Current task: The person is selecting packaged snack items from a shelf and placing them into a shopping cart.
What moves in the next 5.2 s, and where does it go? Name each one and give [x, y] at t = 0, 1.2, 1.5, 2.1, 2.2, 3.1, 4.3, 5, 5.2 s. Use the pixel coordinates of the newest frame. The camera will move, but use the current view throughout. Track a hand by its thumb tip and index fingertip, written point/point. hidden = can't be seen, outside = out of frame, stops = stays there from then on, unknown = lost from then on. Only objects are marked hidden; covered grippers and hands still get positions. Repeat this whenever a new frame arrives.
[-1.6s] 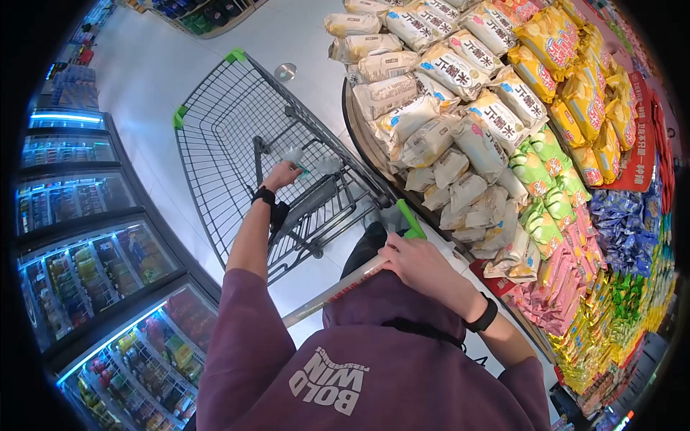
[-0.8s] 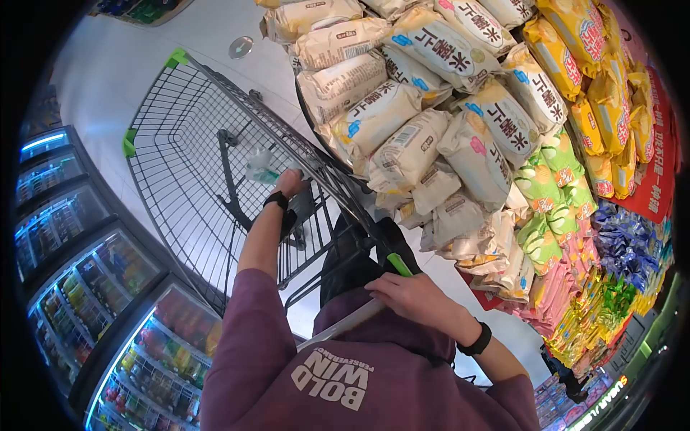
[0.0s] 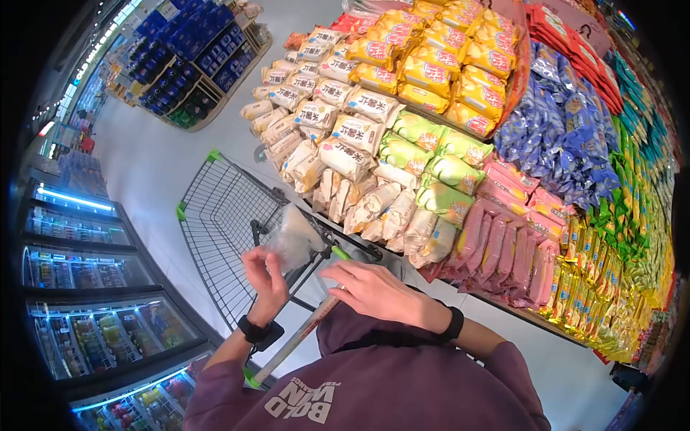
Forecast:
clear plastic bag with green print: [291, 237] [458, 247] [445, 241] [432, 246] [428, 231] [404, 237] [211, 298] [212, 295] [229, 289]
left hand: [272, 256]/[267, 253] [433, 254]/[420, 214] [426, 234]/[411, 212] [358, 212]/[373, 216] [346, 215]/[364, 213] [243, 231]/[269, 229] [204, 279]/[185, 261] [223, 290]/[216, 275] [239, 285]/[239, 278]
right hand: [335, 294]/[327, 273] [464, 249]/[456, 228] [453, 269]/[491, 220] [482, 223]/[496, 210] [468, 231]/[495, 210] [524, 217]/[511, 207] [267, 326]/[254, 277] [246, 290]/[239, 273] [248, 287]/[247, 267]

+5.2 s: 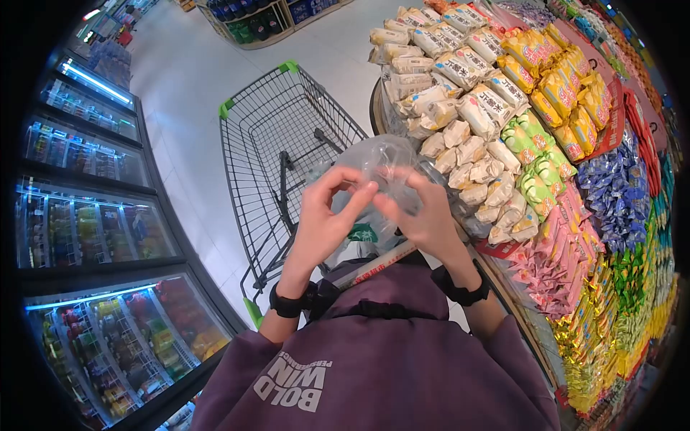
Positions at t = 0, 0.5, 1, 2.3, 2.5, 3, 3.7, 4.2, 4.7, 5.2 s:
clear plastic bag with green print: [372, 183] [391, 172] [348, 186] [352, 196] [348, 194] [347, 173] [356, 176] [353, 182] [349, 185] [338, 182]
left hand: [367, 187]/[366, 179] [366, 163]/[348, 134] [355, 185]/[357, 172] [326, 219]/[320, 219] [310, 165]/[306, 171] [326, 210]/[325, 206] [339, 202]/[330, 203] [331, 183]/[325, 186] [329, 182]/[330, 182] [313, 200]/[316, 199]
right hand: [383, 193]/[387, 169] [443, 172]/[442, 167] [383, 204]/[389, 180] [389, 200]/[390, 198] [376, 172]/[378, 166] [392, 194]/[394, 191] [414, 195]/[422, 181] [488, 156]/[497, 146] [466, 173]/[473, 162] [466, 182]/[475, 171]

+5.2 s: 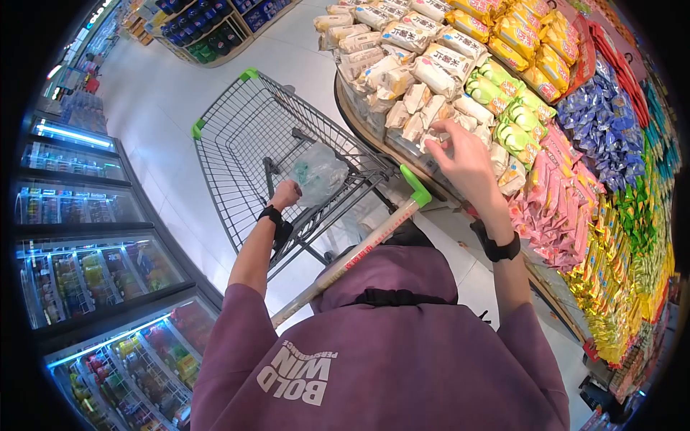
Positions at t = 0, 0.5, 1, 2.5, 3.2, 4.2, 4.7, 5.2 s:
clear plastic bag with green print: [318, 175] [317, 176] [323, 176] [353, 162] stops
cream rice chip packet with pink label: [436, 78] [436, 78] [430, 70] [545, 136] [573, 141] [578, 150] stops
left hand: [297, 197]/[299, 196] [296, 198]/[300, 197] [309, 165]/[302, 166] [547, 164]/[535, 124] [574, 174]/[564, 135] stops
right hand: [431, 142]/[439, 129] [424, 127]/[433, 114] [430, 79]/[441, 66] [564, 141]/[562, 128] [585, 142]/[585, 125] [584, 154]/[591, 141] stops

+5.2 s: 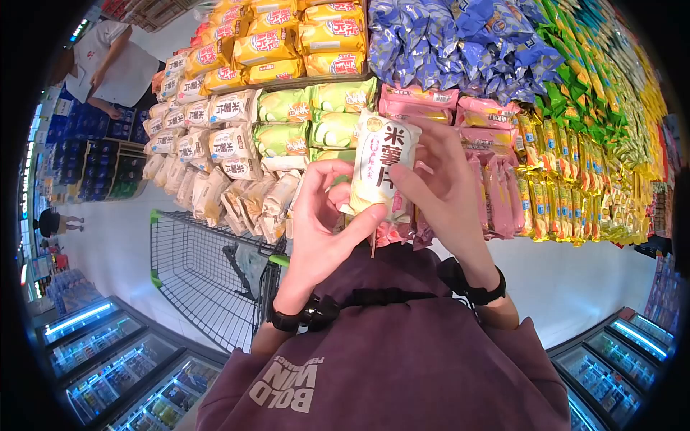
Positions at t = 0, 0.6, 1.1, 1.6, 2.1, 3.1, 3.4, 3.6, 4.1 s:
cream rice chip packet with pink label: [383, 167] [384, 166] [382, 169] [382, 171] [376, 176] [366, 185] [366, 184] [363, 199] [348, 189]
left hand: [382, 212]/[355, 168] [382, 210]/[356, 169] [380, 215]/[354, 174] [381, 216]/[353, 174] [375, 218]/[347, 177] [367, 223]/[338, 184] [369, 229]/[337, 184] [367, 230]/[336, 179] [364, 226]/[334, 178]
right hand: [389, 174]/[411, 123] [392, 175]/[412, 127] [388, 180]/[408, 129] [388, 181]/[407, 130] [381, 182]/[399, 130] [372, 190]/[390, 135] [369, 203]/[391, 134] [366, 224]/[384, 138] [356, 200]/[379, 133]

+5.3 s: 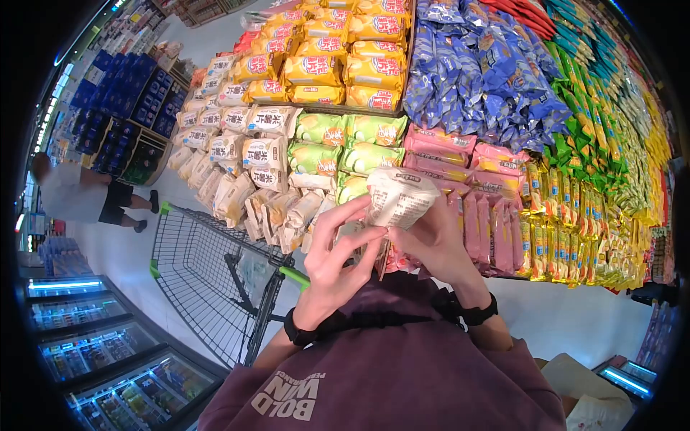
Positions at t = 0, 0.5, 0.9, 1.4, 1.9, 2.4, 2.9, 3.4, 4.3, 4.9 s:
wire shopping cart with green corners: [218, 280] [218, 280] [218, 280] [218, 280] [218, 280] [218, 280] [218, 280] [218, 280] [213, 295] [211, 293]
cream rice chip packet with pink label: [399, 199] [385, 196] [381, 195] [392, 191] [372, 211] [365, 232] [350, 247] [325, 261] [283, 274] [293, 260]
left hand: [380, 238]/[378, 227] [383, 243]/[370, 222] [382, 246]/[384, 230] [385, 240]/[378, 223] [371, 237]/[335, 188] [370, 251]/[352, 199] [356, 265]/[342, 228] [327, 285]/[313, 244] [316, 311]/[295, 307] [310, 306]/[291, 305]
right hand: [391, 234]/[398, 171] [397, 209]/[385, 181] [405, 198]/[385, 181] [393, 215]/[401, 173] [386, 236]/[382, 205] [373, 257]/[378, 214] [359, 266]/[362, 228] [336, 281]/[329, 243] [292, 290]/[283, 259] [304, 273]/[298, 241]

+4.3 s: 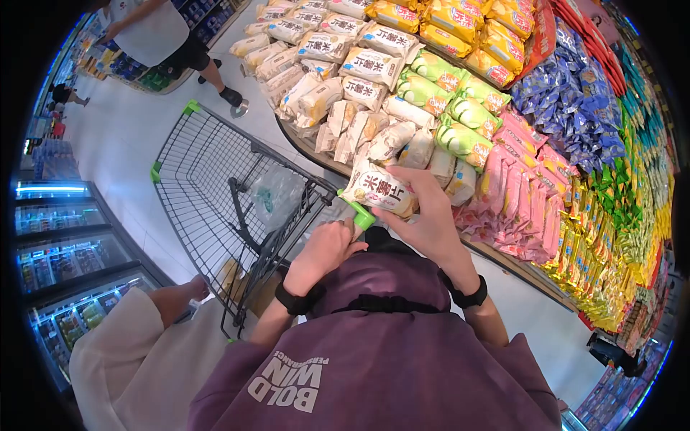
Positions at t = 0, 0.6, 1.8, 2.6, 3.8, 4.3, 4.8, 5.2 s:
wire shopping cart with green corners: [239, 205] [244, 200] [332, 152] stops
cream rice chip packet with pink label: [382, 189] [417, 171] [488, 146] [495, 151] [503, 143] [509, 151] [511, 145] [522, 157]
left hand: [367, 248]/[341, 239] [363, 240]/[341, 235] [491, 172]/[484, 134] [481, 143]/[487, 144] [492, 160]/[487, 129] [498, 170]/[489, 139] [497, 172]/[502, 130] [508, 187]/[521, 159]
right hand: [381, 210]/[393, 170] [416, 191]/[439, 152] [492, 173]/[515, 141] [503, 174]/[517, 142] [509, 165]/[518, 136] [523, 165]/[520, 141] [516, 165]/[516, 144] [525, 163]/[516, 142]

